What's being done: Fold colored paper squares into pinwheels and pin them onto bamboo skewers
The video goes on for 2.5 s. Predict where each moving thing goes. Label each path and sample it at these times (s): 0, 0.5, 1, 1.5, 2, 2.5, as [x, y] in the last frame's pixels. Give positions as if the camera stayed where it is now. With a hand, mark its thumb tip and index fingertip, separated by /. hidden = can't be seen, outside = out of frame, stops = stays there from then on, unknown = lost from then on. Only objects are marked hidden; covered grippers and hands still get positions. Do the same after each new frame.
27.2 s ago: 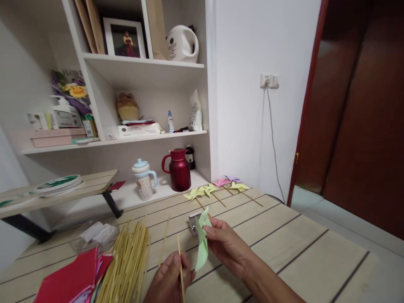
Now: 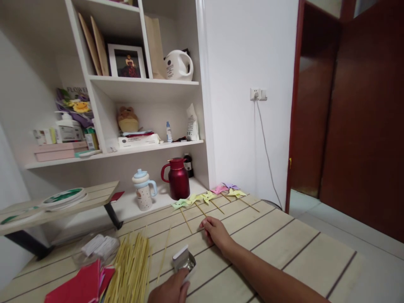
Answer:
small open box of metal pins: hidden [185, 263] [185, 262] [195, 250] [202, 239] [203, 237]
right hand: [202, 221]/[201, 229] [192, 261]/[193, 242] [189, 255]/[187, 236] [199, 240]/[202, 246] [207, 230]/[209, 236] [207, 223]/[204, 222]

